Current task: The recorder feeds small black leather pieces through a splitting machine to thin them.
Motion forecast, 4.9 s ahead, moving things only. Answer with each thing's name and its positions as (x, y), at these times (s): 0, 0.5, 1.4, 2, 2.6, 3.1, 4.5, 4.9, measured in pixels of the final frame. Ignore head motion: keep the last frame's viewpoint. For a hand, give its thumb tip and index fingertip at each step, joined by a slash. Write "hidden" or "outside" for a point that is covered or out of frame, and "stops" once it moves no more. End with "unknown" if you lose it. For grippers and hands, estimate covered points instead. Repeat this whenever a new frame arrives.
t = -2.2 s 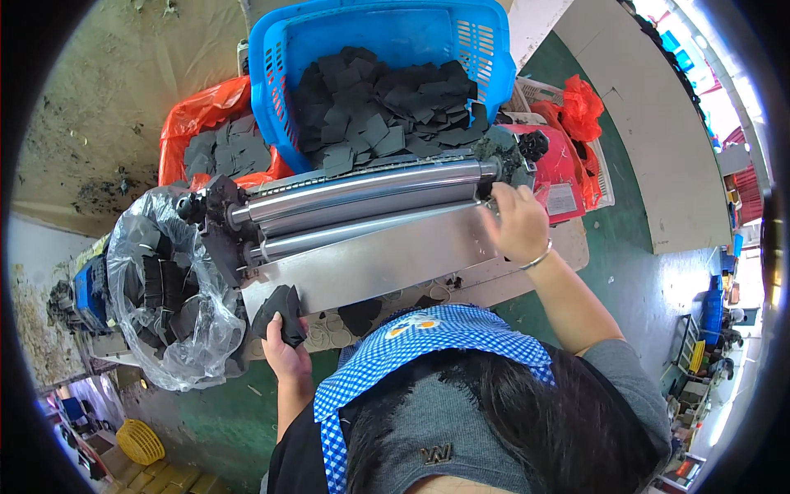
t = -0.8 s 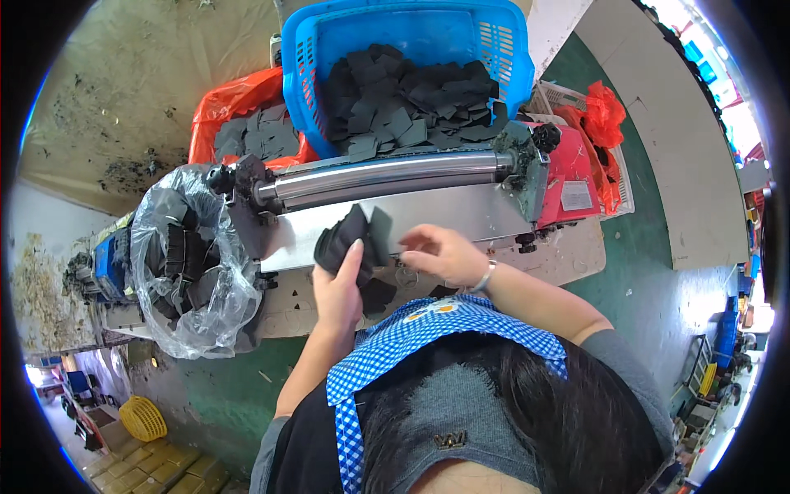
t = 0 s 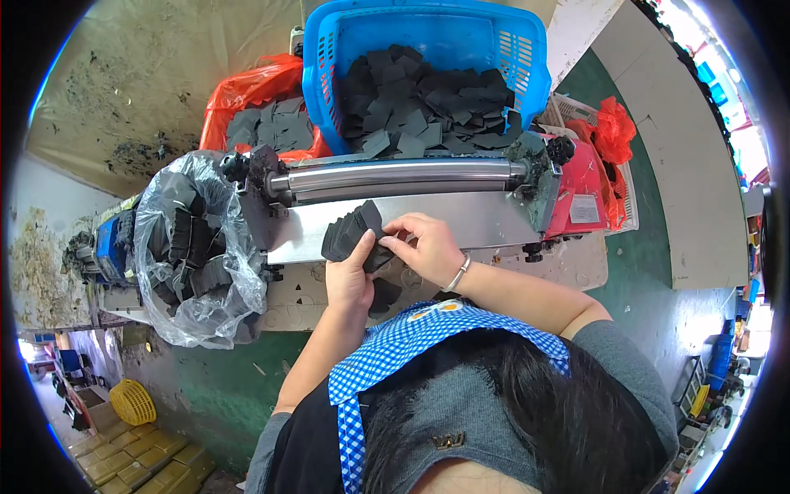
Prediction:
left hand: (371, 234)/(362, 223) (366, 239)/(357, 224) (375, 235)/(369, 226) (371, 235)/(362, 223) (365, 229)/(364, 219) (374, 243)/(367, 228) (372, 237)/(365, 222) (358, 231)/(347, 216)
right hand: (389, 244)/(390, 228) (404, 225)/(403, 230) (387, 246)/(385, 242) (400, 227)/(398, 235) (400, 231)/(403, 226) (394, 239)/(394, 236) (398, 223)/(399, 234) (401, 217)/(398, 234)

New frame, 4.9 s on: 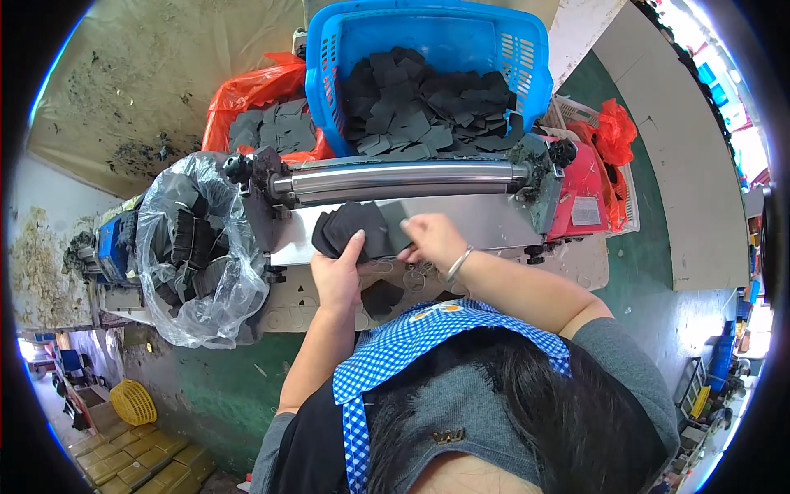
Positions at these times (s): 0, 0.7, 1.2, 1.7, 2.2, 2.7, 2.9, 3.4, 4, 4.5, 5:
stack of black leather pieces: (349, 231) (356, 230) (350, 232) (358, 230) (367, 232) (362, 231) (359, 232) (355, 234) (363, 229) stops
left hand: (361, 233)/(350, 218) (367, 232)/(360, 219) (363, 239)/(361, 236) (371, 234)/(370, 236) (380, 234)/(381, 234) (382, 235)/(383, 235) (382, 236)/(382, 236) (374, 237)/(373, 230) (376, 233)/(377, 231) (378, 230)/(379, 227) (372, 234)/(371, 235)
right hand: (403, 219)/(400, 236) (403, 224)/(403, 232) (429, 199)/(419, 215) (417, 208)/(411, 220) (403, 226)/(400, 231) (394, 241)/(397, 234) (393, 242)/(393, 237) (401, 226)/(399, 231) (415, 212)/(414, 221) (400, 226)/(403, 232) (408, 231)/(408, 241)

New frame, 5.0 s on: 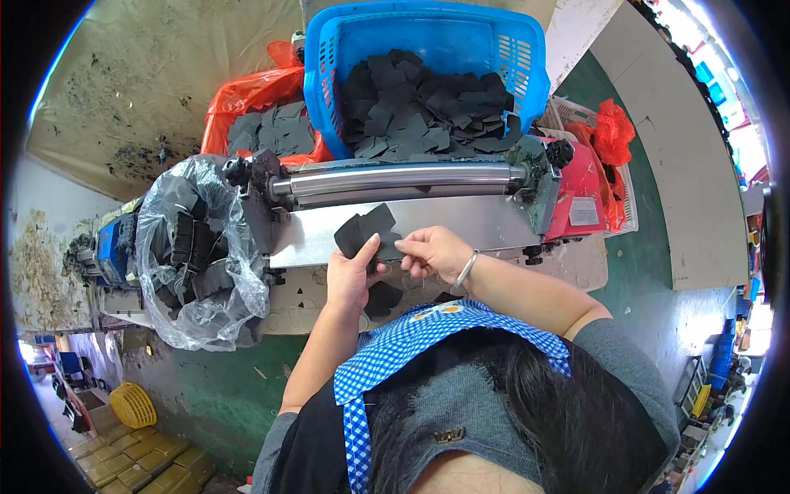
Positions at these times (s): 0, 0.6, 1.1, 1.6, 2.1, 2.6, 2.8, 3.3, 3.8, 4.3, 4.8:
stack of black leather pieces: (383, 298) (383, 298) (383, 298) (383, 298) (383, 298) (379, 289) (376, 260) (361, 245) (351, 258) (355, 260) (358, 256)
left hand: (372, 235)/(371, 236) (383, 239)/(386, 238) (360, 236)/(360, 250) (353, 232)/(359, 239) (387, 305)/(364, 287) (382, 312)/(371, 270) (381, 283)/(352, 237) (362, 244)/(373, 226) (343, 263)/(362, 240) (340, 261)/(366, 238) (345, 250)/(364, 228)
right hand: (408, 232)/(408, 243) (397, 251)/(393, 232) (432, 200)/(421, 212) (416, 209)/(410, 221) (426, 196)/(421, 206) (397, 293)/(384, 252) (399, 282)/(383, 239) (383, 284)/(379, 240) (654, 425)/(622, 370) (690, 402)/(655, 378) (699, 402)/(664, 397)

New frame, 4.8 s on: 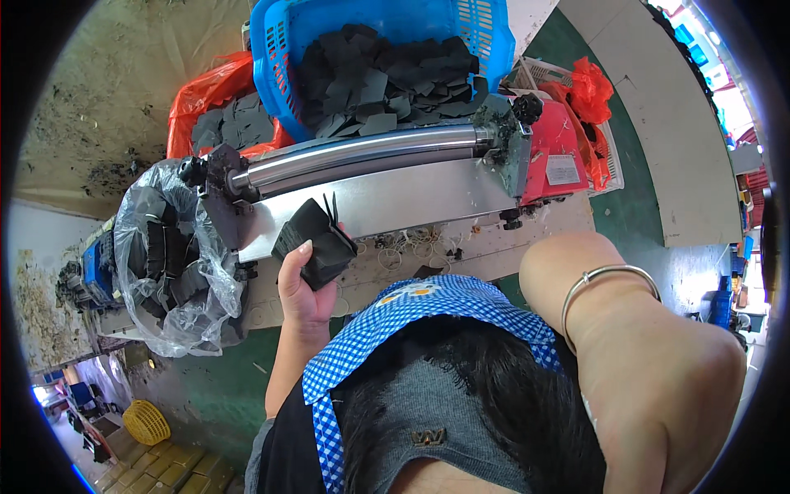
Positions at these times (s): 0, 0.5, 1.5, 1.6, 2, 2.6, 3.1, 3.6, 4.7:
stack of black leather pieces: (315, 243) (317, 237) (309, 231) (313, 231) (318, 227) (320, 230) (321, 221) (309, 226) (319, 224)
left hand: (300, 239)/(319, 213) (330, 237)/(328, 215) (321, 229)/(311, 215) (326, 228)/(313, 214) (339, 228)/(325, 214) (344, 233)/(323, 220) (348, 225)/(322, 209) (325, 219)/(320, 205) (330, 223)/(320, 210)
right hand: (702, 394)/(660, 384) (349, 238)/(351, 234) (380, 197)/(376, 183) (378, 195)/(377, 184) (356, 236)/(357, 226) (358, 234)/(357, 237) (365, 221)/(365, 223) (380, 198)/(376, 207) (354, 229)/(351, 226)

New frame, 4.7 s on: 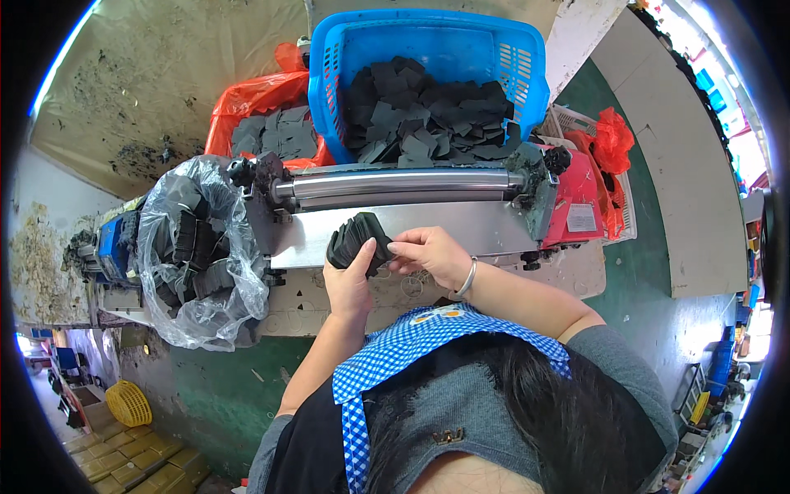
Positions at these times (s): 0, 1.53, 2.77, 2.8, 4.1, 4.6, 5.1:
right hand: (392, 252)/(388, 249) (387, 249)/(392, 256) (396, 246)/(392, 251) (398, 241)/(394, 247) (388, 246)/(391, 250) (393, 241)/(395, 245) (411, 224)/(410, 232)

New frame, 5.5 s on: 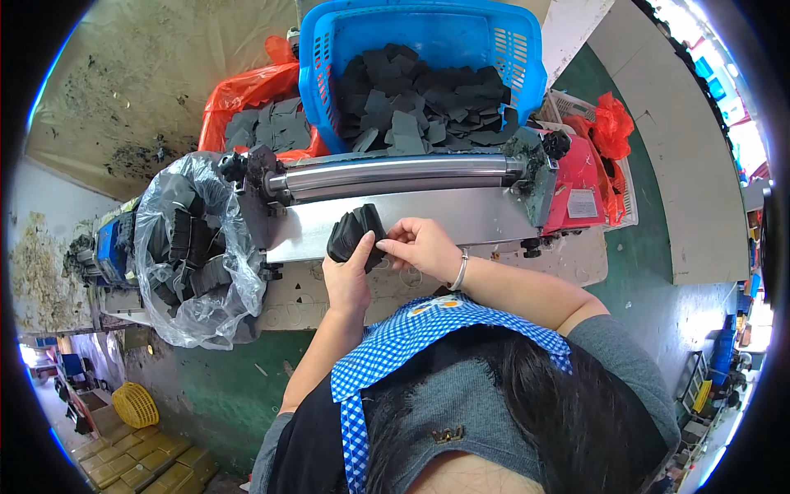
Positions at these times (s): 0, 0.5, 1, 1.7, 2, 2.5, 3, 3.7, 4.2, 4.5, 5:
right hand: (383, 242)/(388, 244) (384, 242)/(388, 243) (401, 225)/(399, 228) (422, 198)/(419, 207) (415, 205)/(413, 214) (386, 242)/(389, 241) (391, 236)/(394, 236) (384, 258)/(384, 235) (408, 206)/(406, 216) (376, 254)/(375, 241) (379, 248)/(375, 239)

